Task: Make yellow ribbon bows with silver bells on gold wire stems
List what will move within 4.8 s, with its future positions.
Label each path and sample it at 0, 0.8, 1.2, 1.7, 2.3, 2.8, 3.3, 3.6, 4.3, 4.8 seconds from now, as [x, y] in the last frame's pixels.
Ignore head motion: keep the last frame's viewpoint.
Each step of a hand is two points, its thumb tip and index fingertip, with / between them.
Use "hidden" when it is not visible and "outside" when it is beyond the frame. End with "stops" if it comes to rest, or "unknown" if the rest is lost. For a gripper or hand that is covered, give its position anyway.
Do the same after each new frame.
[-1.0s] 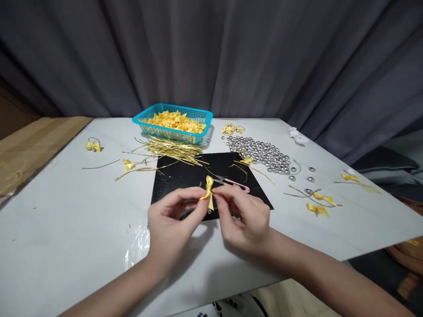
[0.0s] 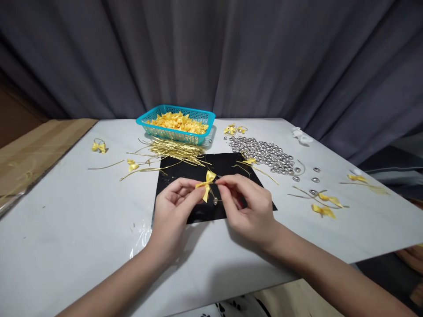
left hand: [207, 186]/[201, 187] [210, 187]/[206, 188] [208, 187]/[206, 188] [208, 188]/[206, 189] [208, 188]/[205, 189] [208, 188]/[205, 189] [208, 188]/[206, 189] [208, 189]/[205, 189] [208, 189]/[205, 190] [205, 201]/[211, 196]
right hand: [223, 186]/[217, 189] [232, 180]/[222, 177] [227, 189]/[216, 188] [228, 189]/[212, 187] [227, 189]/[213, 187] [226, 190]/[212, 189] [226, 189]/[214, 188] [227, 189]/[213, 189] [223, 191]/[213, 191] [224, 194]/[213, 193]

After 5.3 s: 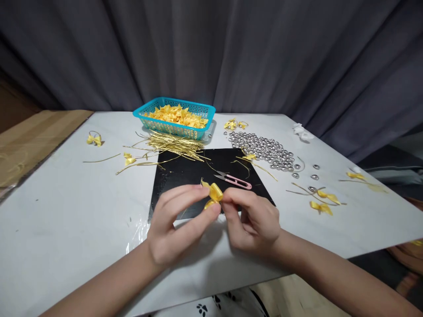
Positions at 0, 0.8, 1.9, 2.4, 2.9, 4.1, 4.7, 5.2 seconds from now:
yellow ribbon bow with gold wire and silver bell: [214, 194] [213, 190] [204, 181] [204, 184] [208, 186] [211, 192] stops
left hand: [203, 210]/[220, 210] [204, 206]/[222, 205] [204, 185]/[207, 193] [206, 183]/[208, 200] [213, 188]/[216, 208] [216, 191]/[216, 214] stops
right hand: [225, 200]/[217, 201] [218, 198]/[212, 197] [216, 187]/[206, 185] [213, 187]/[208, 186] [220, 188]/[215, 194] [219, 184]/[217, 189] stops

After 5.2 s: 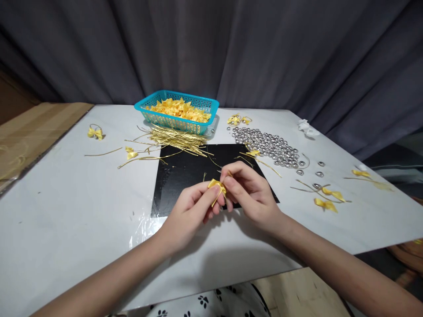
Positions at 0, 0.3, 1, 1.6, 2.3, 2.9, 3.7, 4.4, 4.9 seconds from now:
yellow ribbon bow with gold wire and silver bell: [217, 187] [217, 187] [216, 185] [215, 184] [211, 176] [217, 178] [217, 180] [221, 185] [216, 183]
left hand: [222, 186]/[222, 209] [222, 186]/[221, 209] [221, 187]/[223, 210] [218, 187]/[219, 209] [205, 185]/[207, 186] [210, 188]/[208, 186] [204, 189]/[216, 185] [207, 193]/[221, 190] [207, 188]/[215, 191]
right hand: [225, 178]/[224, 184] [225, 179]/[223, 187] [228, 192]/[216, 196] [225, 192]/[214, 193] [220, 189]/[218, 197] [219, 182]/[219, 195] [218, 184]/[218, 195] [226, 187]/[218, 196] [222, 185]/[219, 190]

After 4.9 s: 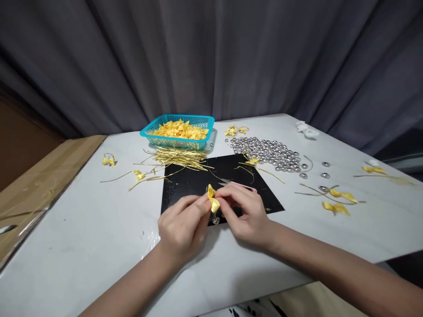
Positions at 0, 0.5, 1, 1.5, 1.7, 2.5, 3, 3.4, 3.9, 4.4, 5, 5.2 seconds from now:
yellow ribbon bow with gold wire and silver bell: [213, 199] [214, 195] [215, 197] [216, 198] [212, 199] [213, 201] [215, 204] [213, 195] [212, 191] [213, 188] [216, 190] [217, 191]
left hand: [205, 204]/[211, 207] [207, 202]/[213, 202] [210, 203]/[212, 208] [210, 202]/[213, 206] [205, 203]/[209, 205] [207, 205]/[212, 207] [208, 208]/[214, 211] [207, 198]/[214, 201] [206, 193]/[211, 194] [208, 191]/[210, 196] [210, 196]/[214, 200] [210, 197]/[215, 200]
right hand: [218, 200]/[215, 205] [224, 190]/[218, 188] [217, 192]/[216, 196] [217, 189]/[218, 194] [215, 198]/[210, 196] [219, 198]/[214, 201] [221, 200]/[214, 203] [210, 188]/[210, 189] [206, 182]/[208, 188] [233, 146]/[233, 153] [253, 141]/[258, 145] [254, 142]/[261, 144]

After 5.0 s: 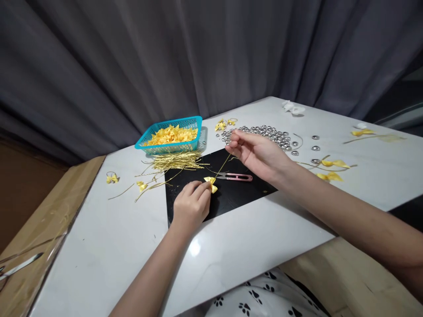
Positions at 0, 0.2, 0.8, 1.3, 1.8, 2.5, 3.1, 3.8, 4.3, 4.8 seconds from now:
yellow ribbon bow with gold wire and silver bell: [211, 184] [212, 185] [201, 182] [202, 183] [203, 184] [203, 185] [205, 186] [208, 186] stops
left hand: [207, 190]/[212, 193] [208, 192]/[213, 193] [200, 184]/[196, 188] [201, 185]/[198, 187] [200, 182]/[199, 187] [201, 183]/[199, 188] [202, 183]/[201, 189] [206, 186]/[203, 192] [206, 185]/[202, 191] [207, 186]/[207, 185]
right hand: [234, 132]/[237, 136] [236, 133]/[240, 133] [224, 146]/[229, 150] [203, 186]/[211, 185] [221, 149]/[228, 168] [214, 188]/[215, 192] [217, 154]/[221, 164] [241, 123]/[252, 130] [225, 191]/[224, 190] [227, 168]/[231, 174]

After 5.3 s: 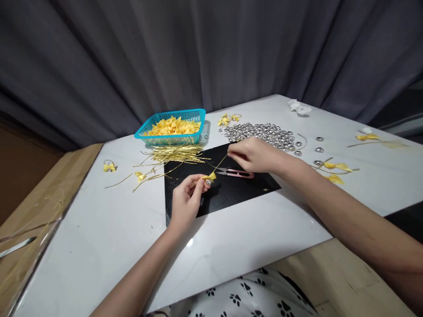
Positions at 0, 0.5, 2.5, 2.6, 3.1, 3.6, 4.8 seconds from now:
yellow ribbon bow with gold wire and silver bell: [209, 179] [213, 184] [214, 187] [214, 185] [211, 184] [211, 180] [202, 177]
left hand: [206, 179]/[207, 179] [211, 183]/[212, 185] [211, 183]/[211, 190] [211, 183]/[211, 190] [208, 181]/[209, 187] [206, 184]/[209, 188] [202, 177]/[200, 182]
right hand: [231, 157]/[235, 164] [220, 150]/[222, 148] unknown

